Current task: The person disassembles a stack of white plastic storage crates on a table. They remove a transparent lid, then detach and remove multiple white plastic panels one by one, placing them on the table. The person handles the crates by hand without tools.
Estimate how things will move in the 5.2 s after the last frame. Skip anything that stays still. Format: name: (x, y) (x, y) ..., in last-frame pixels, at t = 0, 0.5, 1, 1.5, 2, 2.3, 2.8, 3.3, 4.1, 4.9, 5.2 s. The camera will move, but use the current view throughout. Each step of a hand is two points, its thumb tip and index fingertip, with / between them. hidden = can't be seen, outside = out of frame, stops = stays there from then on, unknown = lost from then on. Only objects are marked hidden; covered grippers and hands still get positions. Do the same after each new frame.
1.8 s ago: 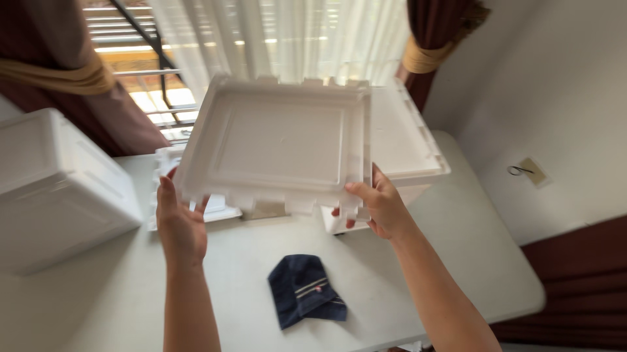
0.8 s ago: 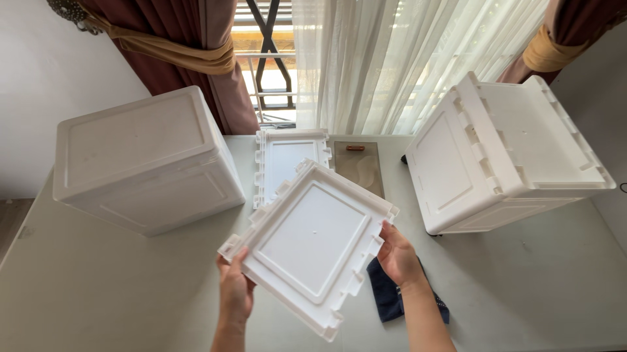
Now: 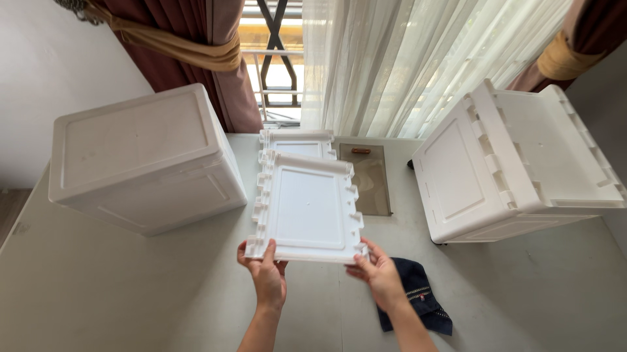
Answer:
white plastic side panel with tabs: (308, 207) (309, 173) (298, 167) (301, 169) (295, 174) stops
white slotted top panel: (551, 147) (551, 147) (551, 147) (551, 147) (551, 147) (551, 147) (551, 147) (551, 147) (528, 150) (555, 164) (555, 163)
left hand: (271, 244)/(248, 239) (247, 249)/(247, 243) (218, 266)/(228, 260) (216, 266)/(229, 260) (219, 262)/(239, 251) (234, 255)/(251, 245) (276, 241)/(290, 234) (367, 217)/(372, 212) (487, 210)/(464, 184) (495, 217)/(474, 191) (499, 217)/(482, 192)
right hand: (357, 254)/(358, 239) (354, 204)/(355, 191) (338, 197)/(341, 184) (336, 203)/(347, 186) (336, 226)/(337, 207) (344, 240)/(341, 220) (386, 253)/(381, 230) (569, 210)/(579, 190) (560, 190)/(557, 179) (578, 207)/(577, 209) (581, 204)/(580, 208)

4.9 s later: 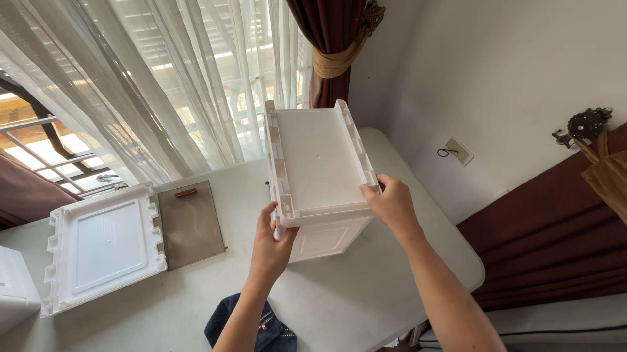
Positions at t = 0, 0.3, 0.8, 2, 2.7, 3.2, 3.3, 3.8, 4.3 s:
white slotted top panel: (319, 159) (319, 159) (314, 157) (321, 140) (316, 157) (311, 153) (314, 156) (293, 160) (249, 199)
left hand: (298, 223)/(279, 202) (299, 223)/(283, 202) (302, 221)/(282, 201) (304, 223)/(286, 203) (305, 224)/(285, 201) (305, 226)/(284, 203) (304, 226)/(284, 204) (343, 212)/(339, 203) (246, 229)/(255, 223)
right hand: (363, 187)/(370, 186) (367, 183)/(373, 184) (364, 177)/(371, 180) (374, 133)/(373, 140) (363, 175)/(366, 159) (353, 168)/(369, 147) (353, 170)/(368, 145) (340, 174)/(349, 143) (301, 211)/(304, 180)

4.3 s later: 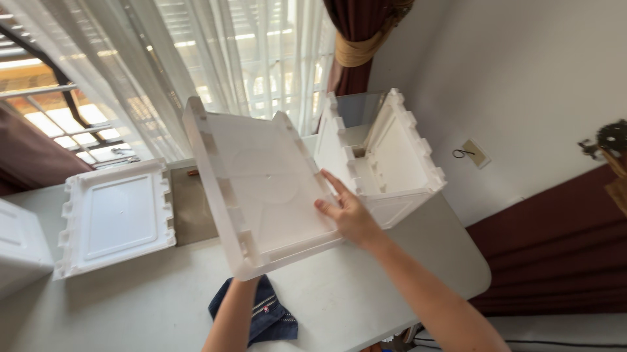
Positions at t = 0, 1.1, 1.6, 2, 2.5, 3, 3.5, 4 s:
white slotted top panel: (266, 186) (233, 208) (257, 196) (275, 182) (275, 182) (260, 186) stops
left hand: (258, 216)/(267, 210) (227, 250)/(212, 242) (266, 243)/(240, 226) (266, 265)/(258, 250) (214, 282)/(214, 271) (218, 289)/(216, 275) (238, 278)/(236, 266) (264, 268)/(265, 257)
right hand: (317, 202)/(322, 171) (298, 243)/(287, 247) (290, 243)/(288, 242) (298, 220)/(301, 219) (289, 219)/(298, 217) (276, 229)/(278, 222) (300, 256)/(290, 247) (329, 256)/(319, 249)

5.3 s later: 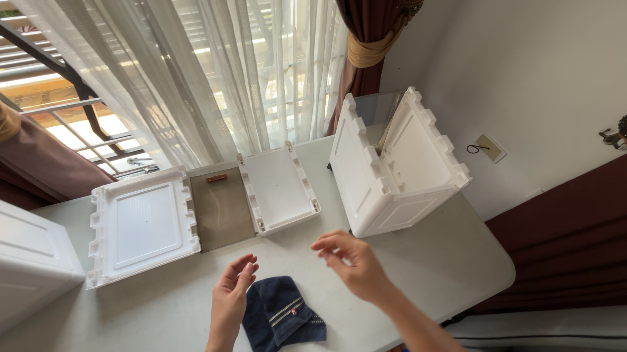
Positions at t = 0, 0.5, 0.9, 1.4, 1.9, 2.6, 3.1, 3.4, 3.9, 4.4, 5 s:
transparent door with brown handle: (375, 115) (375, 115) (375, 115) (377, 118) (351, 137) (362, 139) (352, 166) (356, 198) (403, 204) (404, 203) (412, 224)
white plastic side panel with tabs: (357, 166) (357, 166) (360, 172) (363, 171) (388, 196) (394, 189) (408, 203) (432, 195) (441, 158) (446, 154) (429, 154)
left hand: (248, 266)/(251, 256) (302, 241)/(303, 233) (351, 217)/(347, 208) (395, 207)/(389, 187) (390, 207)/(388, 189) (363, 196)/(363, 183) (350, 203)/(359, 183) (377, 219)/(385, 200) (398, 216)/(400, 203) (400, 218)/(404, 205) (379, 238)/(381, 219)
right hand: (323, 254)/(315, 250) (398, 198)/(395, 183) (396, 215)/(396, 204) (414, 195)/(424, 202) (445, 164)/(446, 173) (399, 198)/(405, 172) (421, 181)/(428, 186) (441, 168)/(446, 173) (450, 149)/(453, 137) (431, 200)/(436, 181) (448, 182)/(457, 159)

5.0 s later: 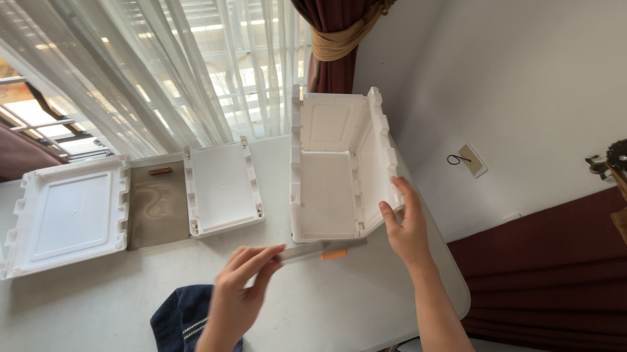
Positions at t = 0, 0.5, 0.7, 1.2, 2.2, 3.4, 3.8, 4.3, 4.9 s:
white slotted top panel: (222, 187) (222, 187) (222, 187) (222, 187) (228, 184) (244, 182) (238, 185) stops
transparent door with brown handle: (315, 253) (195, 256) (155, 264) (92, 273) (135, 203) (164, 201) (157, 202) stops
left hand: (280, 265)/(282, 245) (168, 295)/(162, 275) (144, 308)/(138, 292) (88, 320)/(82, 306) (149, 249)/(148, 247) (186, 242)/(190, 235) (163, 264)/(165, 256) (152, 266)/(154, 257) (227, 247)/(230, 235)
right hand: (381, 203)/(395, 177) (327, 255)/(326, 243) (282, 273)/(278, 266) (236, 262)/(231, 260) (248, 237)/(247, 222) (270, 227)/(270, 216) (264, 234)/(265, 218) (239, 265)/(231, 254) (344, 201)/(321, 189)

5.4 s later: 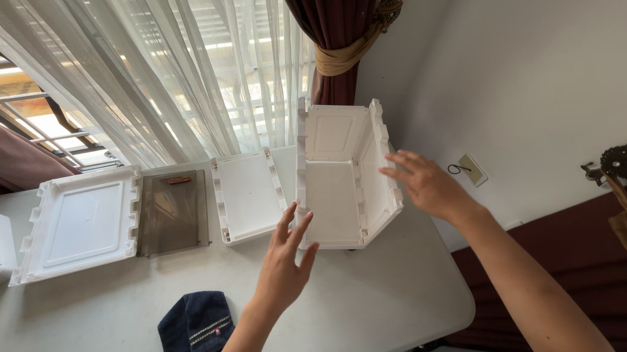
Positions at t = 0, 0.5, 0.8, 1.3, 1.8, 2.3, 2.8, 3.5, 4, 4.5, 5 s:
white wheeled storage crate: (341, 178) (343, 179) (349, 173) (366, 161) (365, 167) (362, 164) (357, 166) (348, 174) (345, 170) (350, 165) (339, 167)
white plastic side panel with tabs: (378, 176) (377, 177) (389, 176) (393, 194) (386, 204) (386, 203) (379, 203) (349, 218) (349, 208) (353, 205) (342, 205)
left hand: (316, 245)/(311, 213) (329, 247)/(294, 206) (314, 221)/(287, 182) (325, 239)/(321, 210) (310, 241)/(306, 218) (309, 232)/(307, 215) (303, 232)/(294, 223) (295, 236)/(292, 221) (299, 222)/(283, 204) (305, 235)/(290, 217) (330, 262)/(321, 231)
right hand: (409, 183)/(382, 169) (385, 227)/(378, 194) (371, 231)/(374, 198) (338, 213)/(348, 191) (318, 210)/(325, 189) (315, 207)/(318, 187) (316, 198)/(320, 174) (413, 217)/(412, 197) (409, 212)/(410, 198) (413, 207)/(416, 194) (399, 209)/(406, 201)

